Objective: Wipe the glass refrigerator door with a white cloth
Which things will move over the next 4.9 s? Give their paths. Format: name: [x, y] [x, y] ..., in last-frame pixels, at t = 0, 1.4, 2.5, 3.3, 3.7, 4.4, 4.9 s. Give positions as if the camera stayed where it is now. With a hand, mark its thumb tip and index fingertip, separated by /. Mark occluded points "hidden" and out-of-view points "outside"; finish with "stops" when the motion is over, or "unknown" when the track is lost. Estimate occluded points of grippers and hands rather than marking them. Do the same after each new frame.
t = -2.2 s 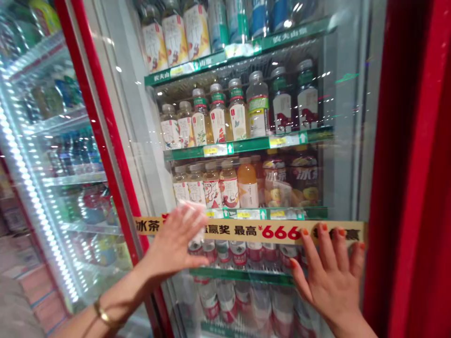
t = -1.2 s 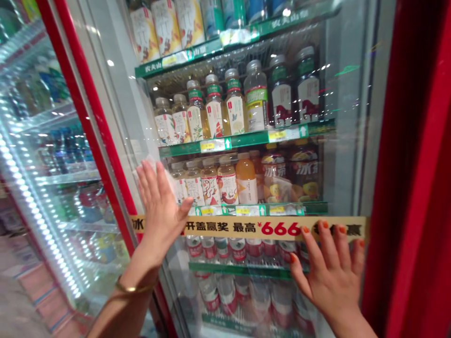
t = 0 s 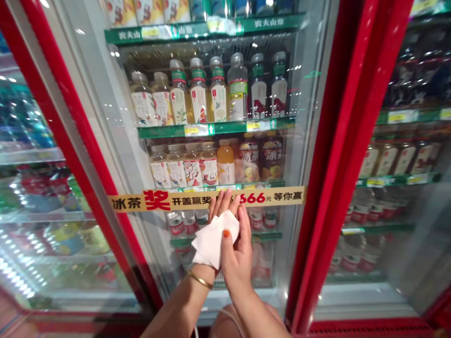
white cloth: [215, 238] [286, 135] [173, 139] [240, 201] [243, 234] [286, 192] [248, 185]
left hand: [235, 217]/[240, 196] [177, 197]/[155, 176] [152, 191]/[123, 165] [152, 195]/[130, 164] unknown
right hand: [227, 233]/[238, 210] [247, 169]/[276, 130] [171, 182]/[151, 150] [230, 228]/[236, 194] [235, 250]/[240, 225] [245, 215]/[265, 192] [219, 210]/[238, 181]

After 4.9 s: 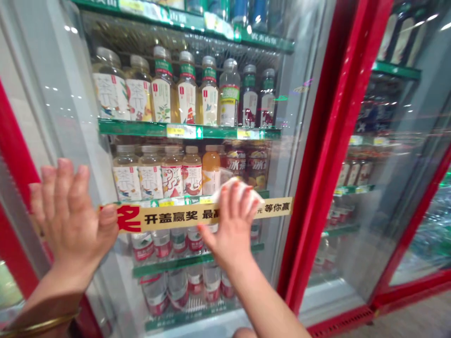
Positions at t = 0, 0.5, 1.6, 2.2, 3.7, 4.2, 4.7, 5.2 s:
white cloth: [239, 196] [203, 238] [279, 239] [213, 285] [223, 247] [225, 235] [151, 222] [124, 258]
left hand: [114, 209]/[82, 170] [119, 216]/[88, 184] [144, 259]/[136, 238] [142, 262]/[134, 240] [141, 261]/[132, 243] [142, 268]/[129, 246] [68, 328]/[41, 299] [86, 324]/[77, 282]
right hand: [204, 227]/[229, 192] [188, 279]/[199, 230] [238, 259]/[263, 239] [196, 315]/[209, 279] [205, 271]/[201, 242] [202, 265]/[204, 228] [110, 285]/[101, 246] [99, 310]/[78, 280]

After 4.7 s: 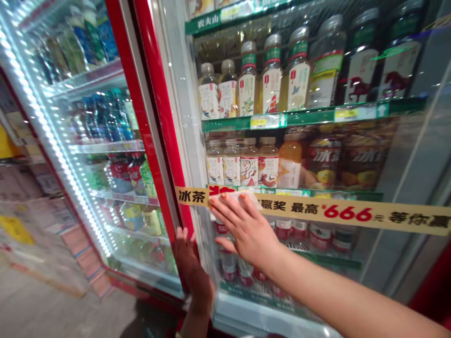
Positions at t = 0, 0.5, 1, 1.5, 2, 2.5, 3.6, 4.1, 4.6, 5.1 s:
white cloth: [236, 203] [217, 227] [245, 223] [255, 233] [221, 204] [219, 156] [283, 235] [254, 238] [201, 235] [211, 217]
left hand: [194, 261]/[183, 237] [203, 263]/[195, 233] [250, 236]/[234, 216] [265, 255]/[251, 212] [253, 232]/[223, 188] [257, 192]/[219, 148] [280, 262]/[276, 212] [276, 261]/[257, 224] [237, 245]/[210, 228] [243, 242]/[221, 216]
right hand: [213, 243]/[208, 213] [205, 257]/[194, 232] [350, 250]/[371, 223] [359, 258]/[388, 235] [361, 260]/[387, 235] [359, 257]/[390, 237] [352, 256]/[382, 240] [354, 257]/[384, 238] [358, 258]/[387, 241] [359, 258]/[390, 241]

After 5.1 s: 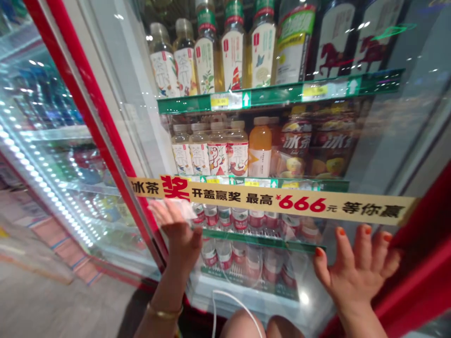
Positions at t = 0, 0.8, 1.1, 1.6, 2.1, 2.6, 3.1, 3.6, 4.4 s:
white cloth: [174, 211] [197, 190] [258, 232] [283, 219] [324, 190] [426, 137] [392, 122] [333, 150] [389, 0]
left hand: [209, 234]/[185, 210] [228, 217]/[197, 175] [274, 258]/[272, 218] [298, 254]/[298, 207] [340, 223]/[366, 172] [216, 183]/[210, 150] [212, 182]/[200, 151] stops
right hand: [316, 247]/[342, 231] [312, 243]/[334, 231] [313, 243]/[332, 231] [316, 245]/[332, 231] [343, 278]/[387, 248] [313, 171]/[396, 113] [295, 186]/[361, 112] [277, 222]/[293, 143] [271, 125]/[318, 12]

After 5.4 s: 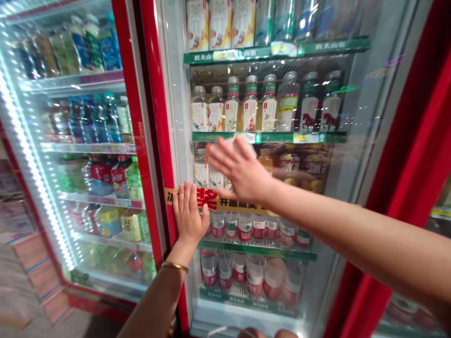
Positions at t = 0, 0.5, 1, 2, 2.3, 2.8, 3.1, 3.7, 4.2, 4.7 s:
white cloth: [231, 153] [288, 216] [286, 259] [326, 258] [315, 261] [296, 266] [314, 231] [312, 221] [341, 202] [349, 187]
left hand: [204, 203]/[193, 185] [205, 205]/[194, 185] [210, 207]/[209, 191] stops
right hand: [214, 189]/[205, 154] [266, 249]/[265, 209] [265, 281]/[272, 249] [293, 260]/[325, 251] unknown

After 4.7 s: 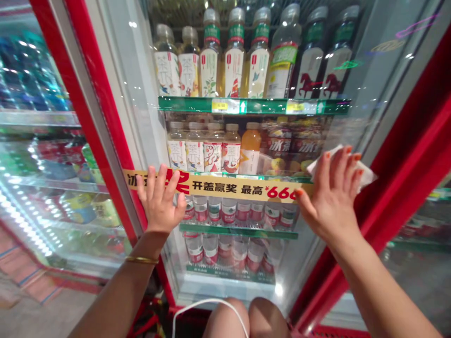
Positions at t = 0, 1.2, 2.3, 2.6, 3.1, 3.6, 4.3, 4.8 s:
white cloth: [342, 169] [283, 217] [317, 200] [281, 190] [260, 192] [254, 194] [288, 162] [325, 179]
right hand: [287, 192]/[320, 158] [246, 238]/[259, 207] [272, 214]/[291, 187] [240, 213]/[257, 181] [224, 217]/[236, 182] [223, 220]/[229, 185] [240, 189]/[257, 155] [278, 193]/[307, 167]

